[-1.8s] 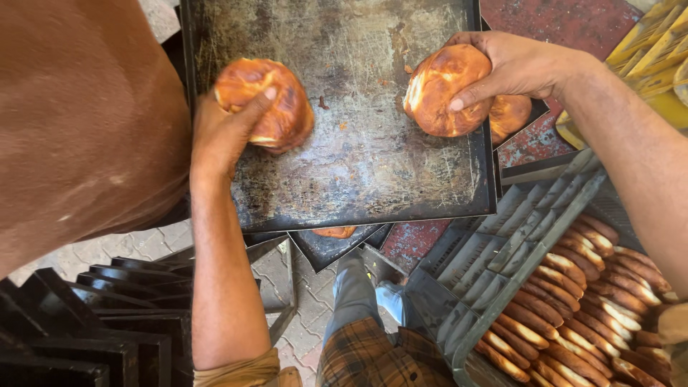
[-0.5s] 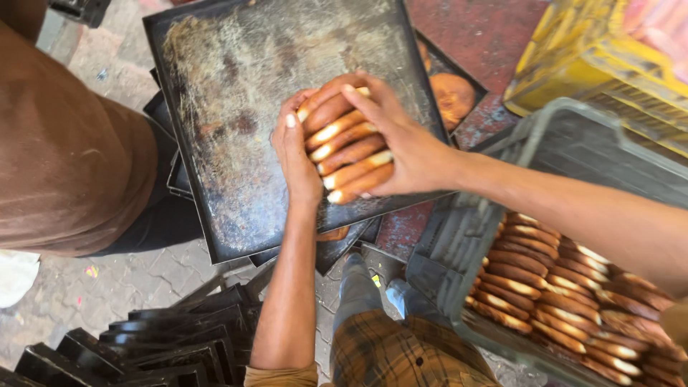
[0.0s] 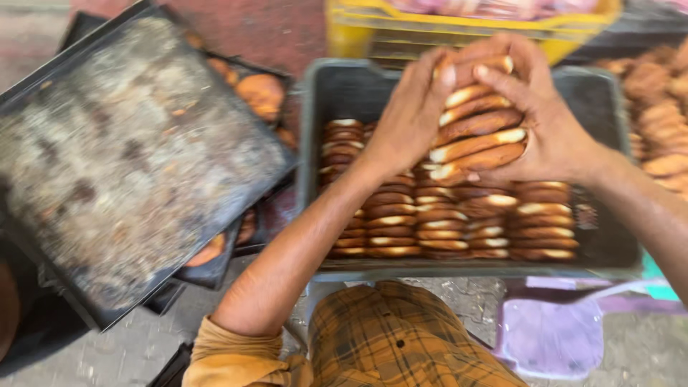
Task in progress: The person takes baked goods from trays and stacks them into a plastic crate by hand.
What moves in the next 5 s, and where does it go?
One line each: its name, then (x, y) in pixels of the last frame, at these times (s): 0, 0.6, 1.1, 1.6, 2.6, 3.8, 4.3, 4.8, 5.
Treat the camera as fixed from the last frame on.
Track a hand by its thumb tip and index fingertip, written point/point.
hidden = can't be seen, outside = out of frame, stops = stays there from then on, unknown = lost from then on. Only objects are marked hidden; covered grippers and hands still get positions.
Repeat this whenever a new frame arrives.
worn metal baking tray: (127, 167) (127, 167) (127, 167) (127, 167) (127, 167) (127, 167) (127, 167) (161, 162) (197, 158)
large stack of browned buns: (478, 118) (538, 198) (535, 200) (481, 220) (479, 224) (489, 209) (497, 211) (483, 231) hidden
small stack of browned buns: hidden hidden (444, 124) (415, 141) (416, 126) (404, 115) (426, 120) stops
left hand: (452, 69)/(447, 44) (513, 173)/(489, 151) (418, 138)/(405, 127) (377, 147)/(387, 129) (419, 149)/(399, 112) (405, 126)/(369, 108) (369, 155)/(364, 134) (135, 268)/(109, 273) (157, 286)/(129, 303)
right hand: (473, 179)/(477, 76) (571, 248)/(539, 157) (544, 242)/(551, 150) (480, 253)/(473, 203) (485, 253)/(469, 201) (498, 220)/(501, 181) (505, 215)/(501, 173) (288, 141)/(285, 131) (292, 132)/(297, 111)

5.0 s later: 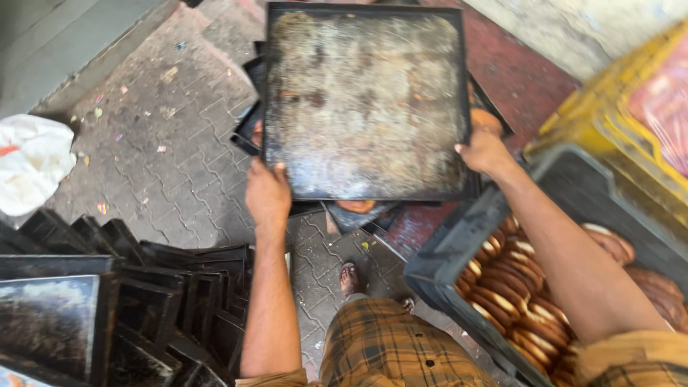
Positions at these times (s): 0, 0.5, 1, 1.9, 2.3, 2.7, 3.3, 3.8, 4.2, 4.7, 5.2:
worn metal baking tray: (365, 103) (358, 89) (250, 74) outside outside outside hidden hidden hidden hidden hidden
bunch of golden buns: hidden hidden hidden hidden (331, 142) (339, 177) (318, 138) (322, 140) (320, 115) (316, 127) (315, 133)
bunch of golden buns: hidden hidden hidden hidden (367, 135) (373, 166) (359, 129) (359, 121) (358, 99) (348, 108) (369, 93)
left hand: (279, 164)/(253, 159) (222, 112)/(226, 132) outside outside (217, 224)/(210, 213) (350, 184)/(328, 157) (327, 141)/(307, 112) (333, 153)/(319, 116) (331, 117)/(308, 96) (334, 155)/(311, 113) (330, 152)/(299, 112)
right hand: (453, 144)/(470, 132) (482, 118)/(484, 131) (369, 18)/(377, 17) (115, 22)/(131, 21) (335, 92)/(330, 77) (387, 177)/(375, 144) (364, 136)/(364, 108) (366, 139)/(353, 99) (367, 114)/(361, 84) (367, 137)/(350, 103) (378, 116)/(381, 80)

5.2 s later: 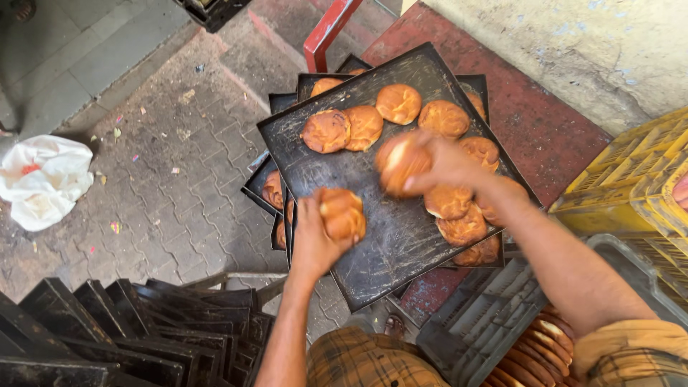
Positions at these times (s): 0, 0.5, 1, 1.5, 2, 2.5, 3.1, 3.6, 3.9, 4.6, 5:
bunch of golden buns: (340, 215) (327, 112) (364, 142) (410, 184) (644, 315) (628, 312) (635, 302) (631, 308) (635, 303) (641, 309) (641, 309)
bunch of golden buns: (404, 164) (444, 106) (454, 97) outside outside (586, 352) (566, 329) (559, 326) stops
left hand: (355, 234)/(319, 186) (338, 118)/(302, 96) (369, 173)/(336, 124) (398, 201)/(388, 144) (594, 326)/(644, 285) (595, 316)/(609, 255) (592, 266)/(578, 236) (585, 271)/(580, 243) (590, 256)/(572, 226) (561, 224)/(557, 231) (572, 229)/(565, 236)
right hand: (410, 185)/(413, 141) (441, 116)/(450, 93) (446, 118)/(453, 72) (686, 276)/outside outside (552, 366)/(570, 324) (541, 342)/(595, 292) (542, 345)/(599, 296) (540, 358)/(599, 298) (542, 342)/(541, 309) (540, 353)/(553, 298)

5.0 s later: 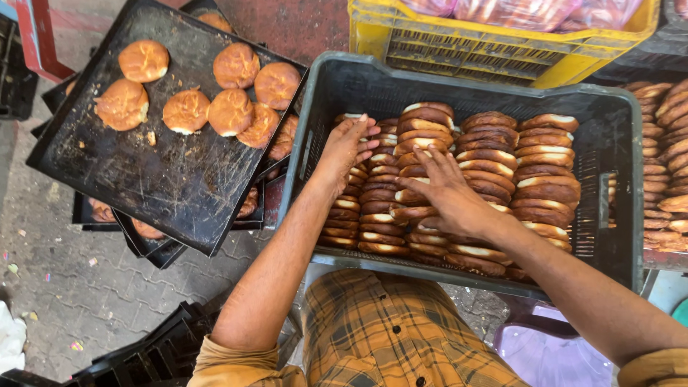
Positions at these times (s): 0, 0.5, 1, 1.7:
round golden bun: (230, 112) (230, 112) (242, 138) (211, 152)
round golden bun: (237, 66) (237, 66) (247, 88) (292, 108)
left hand: (365, 118)/(374, 125) (270, 118)/(264, 109) (261, 151)/(233, 120) (231, 151)/(196, 139)
right hand: (421, 225)/(396, 179) (325, 147)/(320, 123) (276, 100)/(241, 66) (316, 115)/(291, 90)

